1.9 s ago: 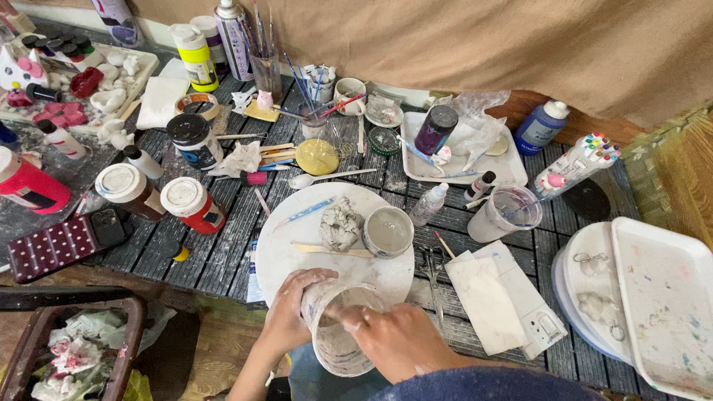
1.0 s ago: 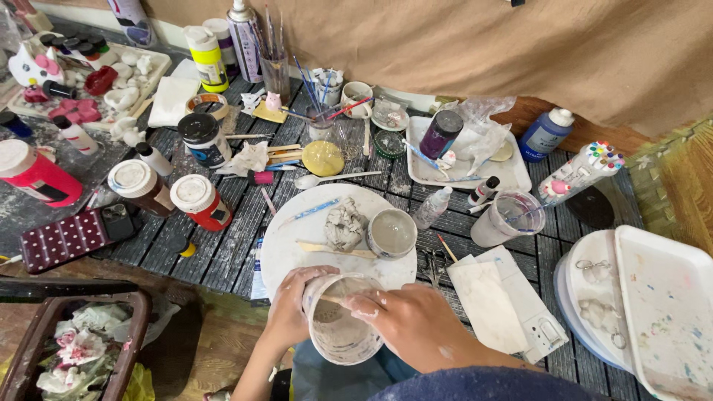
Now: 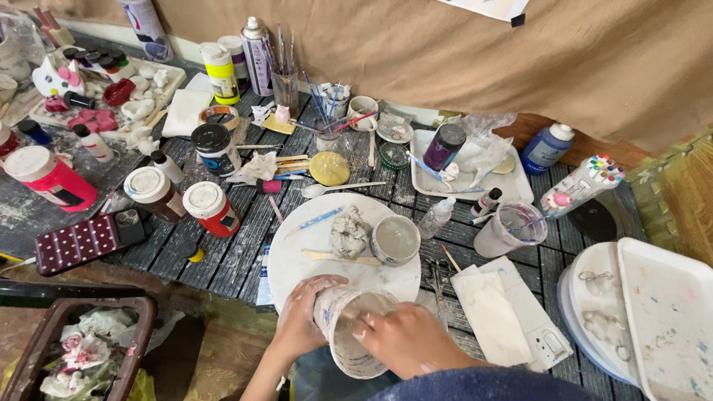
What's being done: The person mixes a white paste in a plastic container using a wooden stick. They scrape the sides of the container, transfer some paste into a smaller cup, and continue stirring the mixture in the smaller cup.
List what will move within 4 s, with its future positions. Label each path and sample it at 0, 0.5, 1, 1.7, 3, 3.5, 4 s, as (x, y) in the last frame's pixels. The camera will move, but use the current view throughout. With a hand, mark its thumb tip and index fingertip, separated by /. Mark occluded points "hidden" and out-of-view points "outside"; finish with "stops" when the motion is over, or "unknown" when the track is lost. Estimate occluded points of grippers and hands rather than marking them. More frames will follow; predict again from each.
left hand: (350, 327)/(334, 283) (351, 325)/(333, 282) (350, 325)/(336, 280) (349, 323)/(334, 279) (357, 347)/(341, 290) (353, 345)/(340, 291) (356, 345)/(348, 300)
right hand: (375, 339)/(362, 323) (378, 332)/(359, 311) (374, 339)/(366, 325) (369, 346)/(355, 333) (379, 337)/(394, 325) (392, 333)/(412, 321) (377, 341)/(394, 326)

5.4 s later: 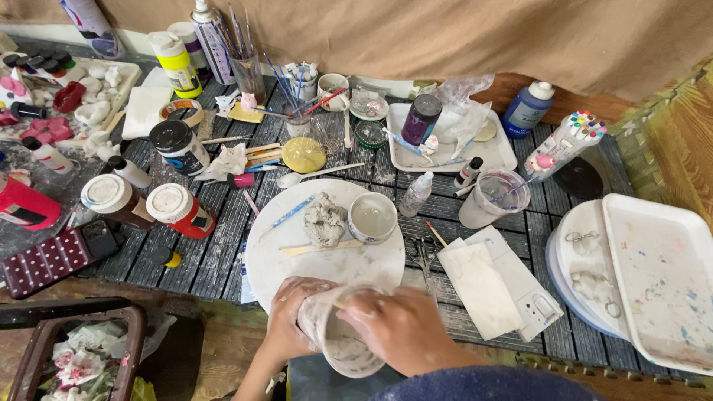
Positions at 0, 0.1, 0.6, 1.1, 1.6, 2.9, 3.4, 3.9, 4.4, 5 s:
large paste-smeared plastic container: (342, 329) (342, 329) (339, 321) (339, 319) (339, 326) (329, 311) (334, 307) (341, 299) (343, 313) (346, 323)
wooden stirring stick: hidden hidden (347, 303) (359, 302) hidden (332, 304) (344, 296) (338, 297) (333, 299) (339, 311)
left hand: (341, 333)/(328, 291) (343, 335)/(329, 293) (338, 337)/(326, 287) (335, 338)/(318, 281) (337, 344)/(324, 289) (324, 309)/(311, 264) (327, 316)/(309, 263) (332, 312)/(309, 261) (334, 310)/(321, 268) (335, 314)/(324, 270)
right hand: (341, 317)/(354, 303) (344, 319)/(354, 304) (360, 322)/(367, 307) (367, 316)/(373, 304) (350, 306)/(350, 296) (352, 317)/(342, 306) (370, 313)/(352, 297) (358, 305)/(358, 293) (343, 313)/(341, 301) (357, 335)/(343, 329)

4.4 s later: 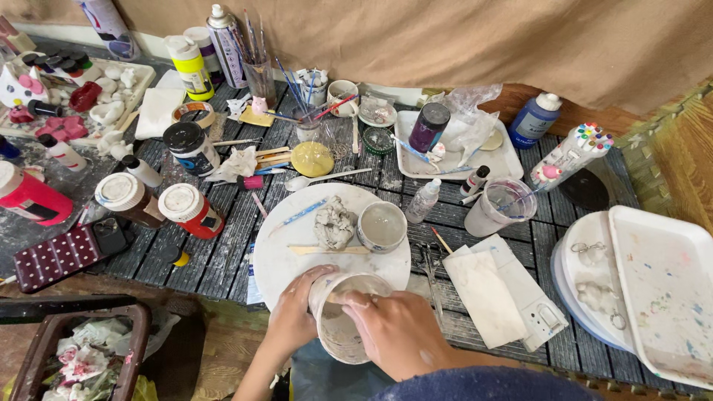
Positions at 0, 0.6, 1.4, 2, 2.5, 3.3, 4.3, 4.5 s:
large paste-smeared plastic container: (350, 314) (353, 325) (351, 327) (346, 327) (358, 315) (363, 301) (375, 283) (371, 281)
wooden stirring stick: (341, 299) (347, 311) (354, 327) (345, 321) hidden hidden (394, 268) hidden
left hand: (340, 311)/(329, 268) (342, 315)/(332, 271) (344, 319)/(333, 274) (343, 313)/(332, 273) (348, 318)/(333, 273) (352, 319)/(333, 269) (364, 327)/(335, 265) (368, 326)/(336, 265)
right hand: (351, 313)/(349, 301) (364, 336)/(350, 329) (368, 336)/(349, 326) (372, 339)/(352, 328) (383, 327)/(366, 309) (380, 310)/(359, 299) (409, 265)/(395, 259) (400, 276)/(388, 265)

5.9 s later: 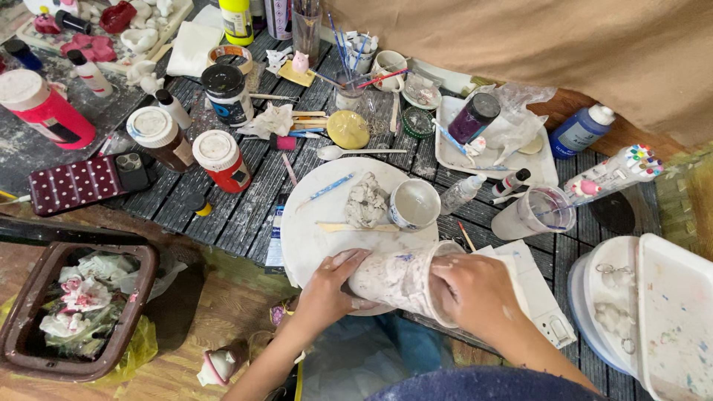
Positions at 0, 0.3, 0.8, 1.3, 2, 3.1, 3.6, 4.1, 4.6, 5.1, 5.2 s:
large paste-smeared plastic container: (405, 281) (403, 283) (401, 282) (405, 282) (412, 292) (382, 299) (398, 311) (412, 284) (402, 279) (361, 251) (341, 247)
wooden stirring stick: hidden hidden hidden hidden hidden (388, 293) (400, 301) (406, 286) (422, 293) (428, 270) (439, 251)
left hand: (374, 306)/(365, 252) (374, 307)/(366, 252) (372, 308)/(366, 253) (375, 308)/(365, 253) (374, 312)/(369, 258) (355, 282)/(323, 245) (341, 314)/(340, 258) (364, 271)/(345, 233) (362, 285)/(344, 233) (359, 276)/(336, 238) (350, 267)/(319, 229)
right hand: (433, 279)/(430, 268) (425, 290)/(423, 286) (424, 282)/(421, 274) (442, 287)/(436, 280) (430, 307)/(419, 302) (409, 329)/(418, 318) (411, 327)/(415, 315) (444, 308)/(444, 300) (456, 310)/(468, 313) (441, 297)/(437, 282) (450, 286)/(449, 264)

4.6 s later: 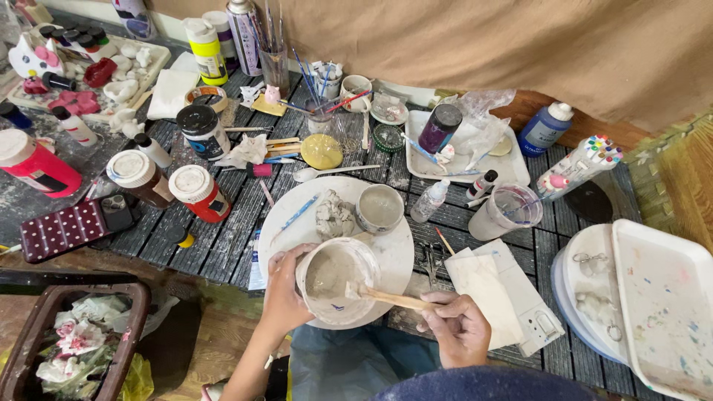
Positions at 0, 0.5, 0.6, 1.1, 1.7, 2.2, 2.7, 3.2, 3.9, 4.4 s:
large paste-smeared plastic container: (338, 281) (303, 259) (276, 256) (272, 236) (302, 216) stops
wooden stirring stick: (396, 299) (401, 276) (408, 255) (368, 239) (420, 245) (425, 252) (430, 260) (439, 259) (444, 268) (482, 268)
small cup of gray paste: (380, 208) (380, 208) (380, 208) (380, 208) (380, 208) (401, 221) (400, 220) (403, 233) (405, 242) (394, 228)
left hand: (336, 296)/(313, 247) (332, 288)/(308, 253) (321, 280)/(289, 246) (313, 261)/(281, 233) (352, 310)/(334, 294) (405, 249)/(394, 183) (405, 249)/(391, 183) (402, 263)/(402, 201) (400, 268)/(407, 212) (394, 286)/(393, 235)
right hand: (430, 312)/(441, 314) (415, 300)/(411, 286) (422, 289)/(419, 267) (388, 264)/(384, 247) (437, 273)/(437, 255) (443, 283)/(437, 263) (443, 291)/(438, 271) (456, 287)/(451, 276) (465, 282)/(460, 276) (502, 299)/(498, 277)

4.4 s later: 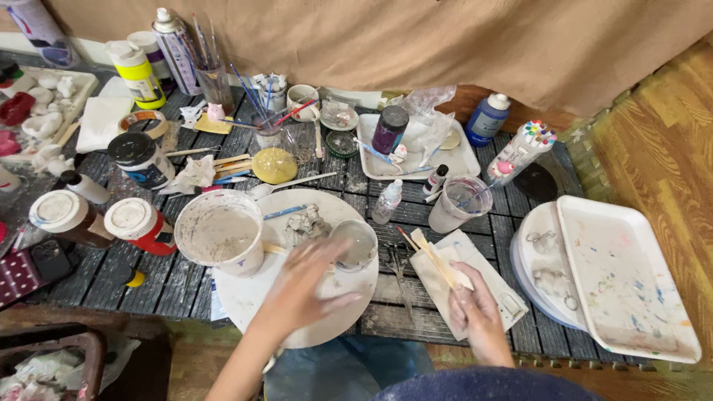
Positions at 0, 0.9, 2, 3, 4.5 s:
large paste-smeared plastic container: (222, 233) (257, 310) (312, 307) (323, 325) (297, 320)
wooden stirring stick: (437, 262) (400, 318) (362, 310) (370, 318) hidden
left hand: (350, 295)/(340, 245) (272, 293)/(248, 260) (331, 327)/(302, 275) (249, 257)/(251, 244) (309, 345)/(292, 282)
right hand: (458, 289)/(452, 268) (448, 325)/(440, 317) (390, 331)/(387, 324) (378, 330)/(382, 324) (348, 333)/(335, 321)

